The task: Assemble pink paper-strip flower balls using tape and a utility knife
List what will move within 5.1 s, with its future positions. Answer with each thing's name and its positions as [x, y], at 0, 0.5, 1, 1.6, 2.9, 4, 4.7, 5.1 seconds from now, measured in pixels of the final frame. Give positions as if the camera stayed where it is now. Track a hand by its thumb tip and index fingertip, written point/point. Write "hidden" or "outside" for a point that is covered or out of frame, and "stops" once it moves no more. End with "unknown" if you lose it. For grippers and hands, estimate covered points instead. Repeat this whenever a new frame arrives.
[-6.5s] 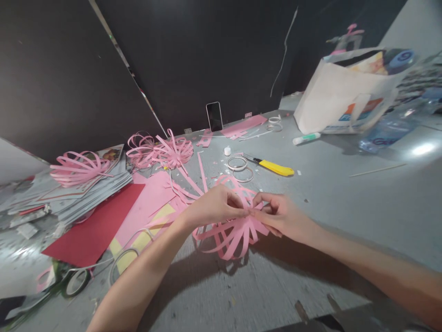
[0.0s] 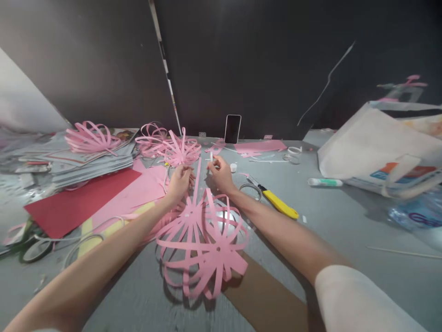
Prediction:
white tape roll: [212, 163] [211, 160] [210, 160] [211, 158] [207, 170] [204, 168] stops
left hand: [190, 170]/[191, 170] [202, 166]/[196, 163] [199, 168]/[197, 171] [210, 160]/[204, 154] [199, 173]/[200, 173] [199, 166]/[195, 165] [197, 164]/[197, 170] [198, 166]/[198, 168]
right hand: [208, 162]/[209, 157] [211, 159]/[209, 158] [211, 159]/[210, 159] [217, 155]/[214, 154] [204, 165]/[206, 164] [205, 165]/[202, 161] [202, 168]/[199, 169] [201, 168]/[198, 169]

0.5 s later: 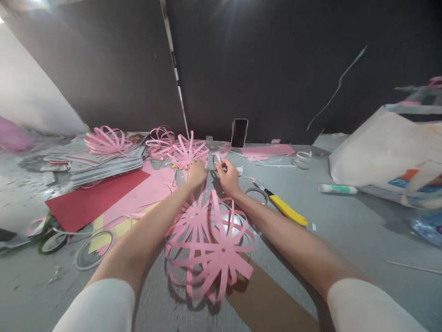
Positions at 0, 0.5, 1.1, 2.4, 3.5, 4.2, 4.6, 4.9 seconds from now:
white tape roll: [218, 163] [215, 163] [218, 160] [212, 170] stops
left hand: [209, 170]/[203, 166] [206, 171]/[204, 174] [216, 163]/[210, 157] [205, 176]/[206, 176] [206, 169]/[202, 168] [204, 167]/[204, 173] stops
right hand: [218, 162]/[216, 162] [218, 162]/[216, 162] [224, 159]/[220, 157] [211, 168]/[212, 167] [211, 168]/[208, 164] [209, 171]/[206, 171] stops

